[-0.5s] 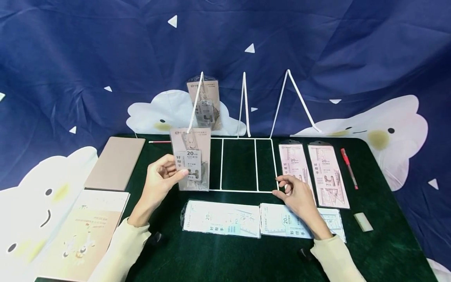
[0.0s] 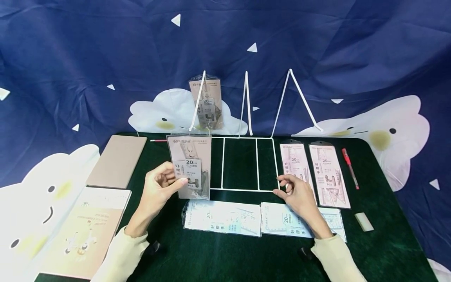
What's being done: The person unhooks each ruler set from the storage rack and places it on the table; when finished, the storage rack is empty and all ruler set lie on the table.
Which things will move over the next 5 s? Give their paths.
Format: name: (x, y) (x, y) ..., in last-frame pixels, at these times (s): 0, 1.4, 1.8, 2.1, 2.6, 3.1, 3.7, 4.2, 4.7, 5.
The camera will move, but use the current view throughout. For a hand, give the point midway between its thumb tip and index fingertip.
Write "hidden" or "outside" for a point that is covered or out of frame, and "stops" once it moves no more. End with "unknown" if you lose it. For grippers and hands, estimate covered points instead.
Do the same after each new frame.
beige packaged ruler set: (191, 167) (147, 167) (149, 169) (149, 170) (153, 166) stops
beige packaged ruler set: (207, 103) (207, 103) (207, 103) (207, 103) (207, 103) (207, 103) (207, 103) (208, 104) (209, 110) (207, 118)
left hand: (191, 174) (146, 169) (149, 169) (148, 168) (147, 164) (168, 143) (199, 119) (213, 118) (212, 124) (210, 129)

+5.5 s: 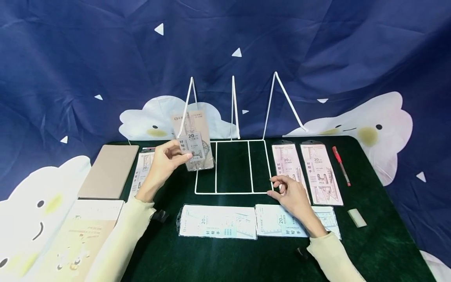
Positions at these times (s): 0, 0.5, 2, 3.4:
beige packaged ruler set: (193, 141) (190, 156) (168, 172) (168, 178)
left hand: (196, 151) (191, 164) (170, 182) (169, 179)

